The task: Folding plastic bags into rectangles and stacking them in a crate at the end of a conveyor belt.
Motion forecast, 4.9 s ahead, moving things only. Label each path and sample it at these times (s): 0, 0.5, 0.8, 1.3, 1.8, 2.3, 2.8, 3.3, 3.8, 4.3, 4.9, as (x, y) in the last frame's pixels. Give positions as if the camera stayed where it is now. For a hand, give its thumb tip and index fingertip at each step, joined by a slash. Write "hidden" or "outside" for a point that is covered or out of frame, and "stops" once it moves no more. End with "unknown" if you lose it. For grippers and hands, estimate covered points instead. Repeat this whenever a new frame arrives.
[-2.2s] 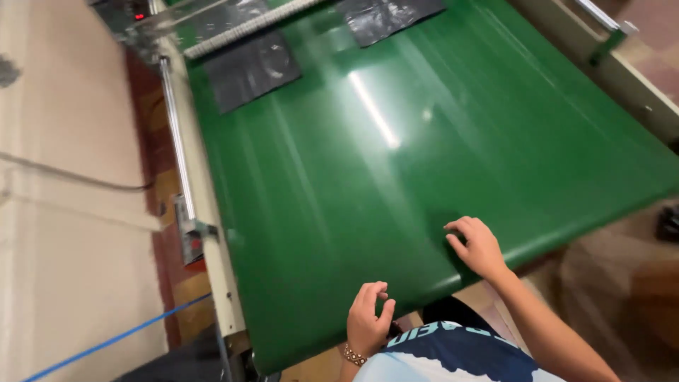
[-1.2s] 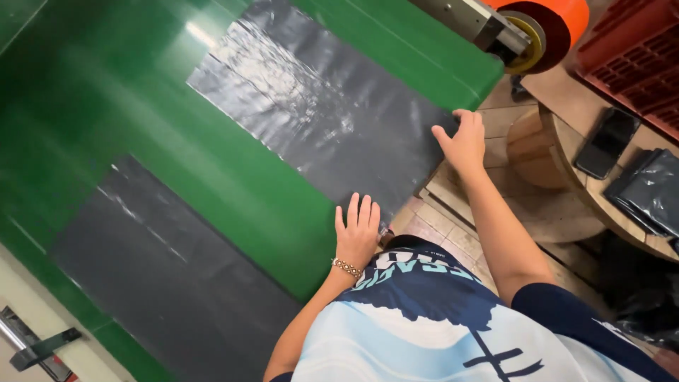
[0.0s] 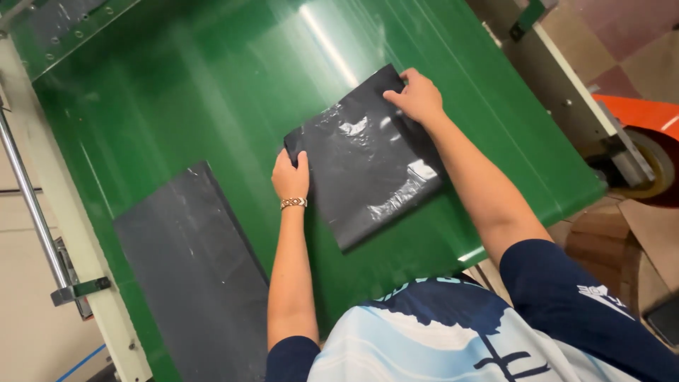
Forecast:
dark gray plastic bag: (366, 157) (359, 151) (364, 161) (385, 188) (399, 185) (383, 191) (407, 184) stops
dark gray plastic bag: (196, 278) (196, 278) (196, 278) (196, 278) (196, 278) (196, 278) (196, 278) (196, 278) (204, 289) (209, 287) (208, 251)
left hand: (301, 153)/(297, 157) (371, 177)/(362, 166) (334, 167)/(349, 162) (311, 212)/(310, 205) (396, 208)/(381, 185) (370, 248)/(358, 233) (363, 177)/(372, 196) (385, 196)/(363, 187) (246, 357)/(242, 359) (229, 371)/(230, 365) (92, 311)/(146, 293)
right hand: (387, 94)/(402, 79) (387, 96)/(396, 80) (383, 108)/(393, 102) (447, 169)/(438, 171) (356, 217)/(346, 184) (393, 192)/(384, 166) (429, 213)/(421, 215) (462, 206)/(465, 198) outside outside (194, 245)/(192, 241)

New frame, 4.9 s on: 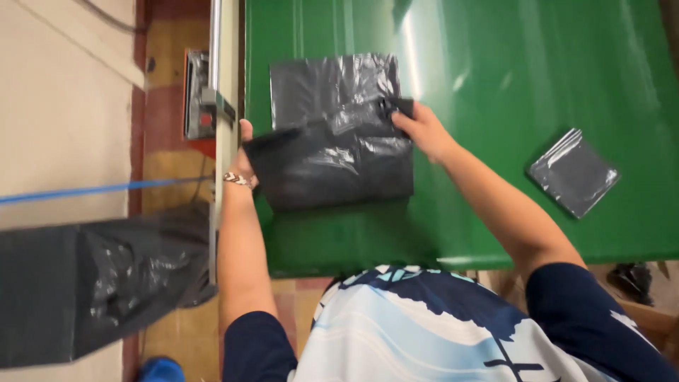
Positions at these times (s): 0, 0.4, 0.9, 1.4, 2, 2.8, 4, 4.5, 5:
dark gray plastic bag: (334, 143) (342, 128) (344, 127) (334, 143) (337, 146) (369, 172) (556, 175) (530, 173) (588, 227)
left hand: (252, 126)/(288, 143) (288, 97)/(282, 97) (320, 94)/(309, 89) (254, 115)/(283, 119) (299, 183)/(294, 174) (339, 150)/(339, 166) (576, 151)/(566, 140) (555, 157)/(544, 139) (638, 248)/(635, 237)
right hand: (392, 116)/(390, 112) (397, 57)/(392, 69) (382, 74)/(386, 66) (389, 166)/(383, 157) (388, 173)/(383, 164) (393, 181)/(386, 184) (607, 187)/(650, 167) (587, 184)/(617, 164) (667, 261)/(676, 212)

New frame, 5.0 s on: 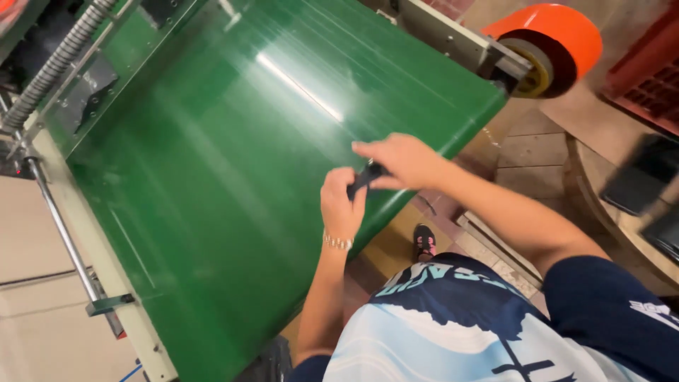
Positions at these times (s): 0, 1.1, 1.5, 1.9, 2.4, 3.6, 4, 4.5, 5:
dark gray plastic bag: (366, 177) (671, 299) outside hidden hidden hidden hidden hidden hidden
stack of folded gray bags: (664, 233) (664, 233) (672, 235) outside outside outside outside outside hidden
left hand: (366, 182)/(354, 179) (630, 277)/(625, 267) outside/(677, 214) outside/(671, 200) outside outside outside outside (564, 318)/(549, 295)
right hand: (367, 185)/(351, 146) outside outside outside outside outside outside outside outside

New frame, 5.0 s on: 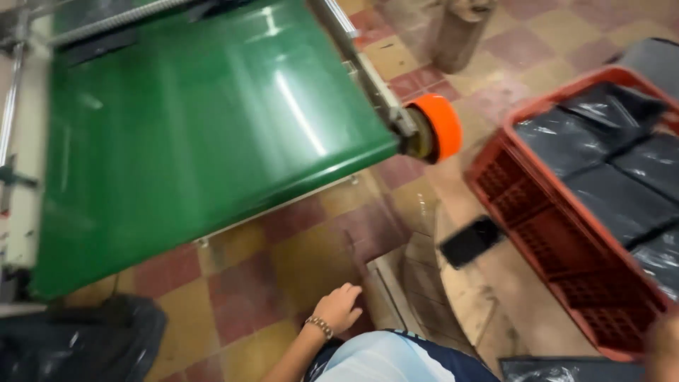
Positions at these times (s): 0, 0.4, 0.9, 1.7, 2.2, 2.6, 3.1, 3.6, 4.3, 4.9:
dark gray plastic bag: (217, 6) (217, 6) (217, 6) (269, 135) (271, 130) (256, 106) (266, 113) (258, 104) (259, 110) (266, 118)
left hand: (363, 309)/(364, 292) (275, 308)/(279, 298) (211, 301)/(217, 289) (292, 160)/(284, 136) (283, 153)/(283, 138) (181, 102)/(217, 112) (222, 121)/(215, 127) (221, 96)/(245, 105) (251, 130)/(239, 109) (247, 151)/(242, 150)
right hand: (659, 289)/(643, 278) (314, 250)/(317, 241) (283, 230)/(287, 226) (350, 176)/(359, 180) (333, 181)/(325, 185) (276, 54)/(261, 64) (280, 72)/(280, 60) (277, 73)/(273, 67) (255, 112)/(255, 99) (269, 128)/(263, 106)

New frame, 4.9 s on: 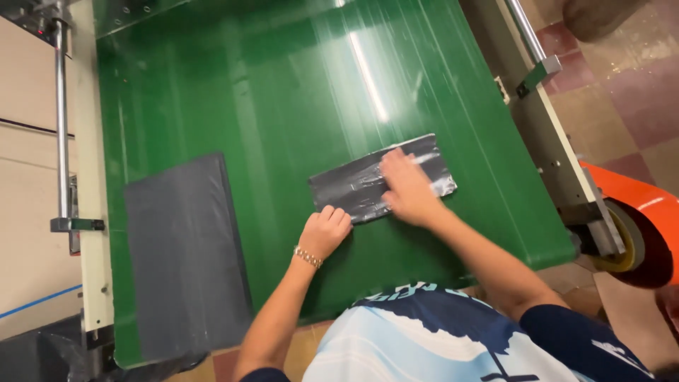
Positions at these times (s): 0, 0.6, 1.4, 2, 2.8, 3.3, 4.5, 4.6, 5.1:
dark gray plastic bag: (380, 180) (397, 189) (389, 195) stops
dark gray plastic bag: (187, 258) (187, 258) (187, 258) (132, 295) (160, 225) (167, 226) (144, 259) (155, 259) (162, 256)
left hand: (351, 223)/(343, 217) (365, 182)/(365, 192) (234, 299)/(231, 299) (158, 378)/(160, 374) (135, 226)/(124, 217) (171, 232)/(160, 217) (161, 253)/(139, 236) (181, 256)/(163, 234) (149, 294)/(142, 287)
right hand: (382, 193)/(378, 163) (416, 203)/(411, 206) (330, 294)/(317, 284) (207, 358)/(194, 353) (221, 206)/(226, 204) (206, 177)/(212, 151) (145, 280)/(146, 251) (132, 281)/(134, 243) (171, 274)/(166, 240)

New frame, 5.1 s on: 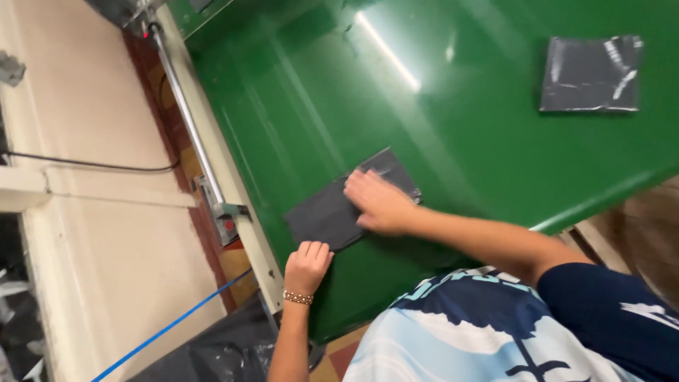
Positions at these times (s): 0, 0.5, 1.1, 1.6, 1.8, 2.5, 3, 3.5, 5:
dark gray plastic bag: (350, 202) (372, 218) (377, 203) (532, 124) (597, 62) (563, 79) outside outside hidden
left hand: (334, 252)/(324, 247) (340, 209)/(357, 224) (358, 200)/(347, 201) (511, 119)/(501, 103) (560, 61)/(549, 48) (534, 70)/(514, 65) outside outside outside
right hand: (357, 222)/(346, 186) (394, 245)/(386, 244) (398, 210)/(395, 208) (562, 124)/(585, 96) (630, 64)/(670, 29) (613, 66)/(640, 26) outside outside outside

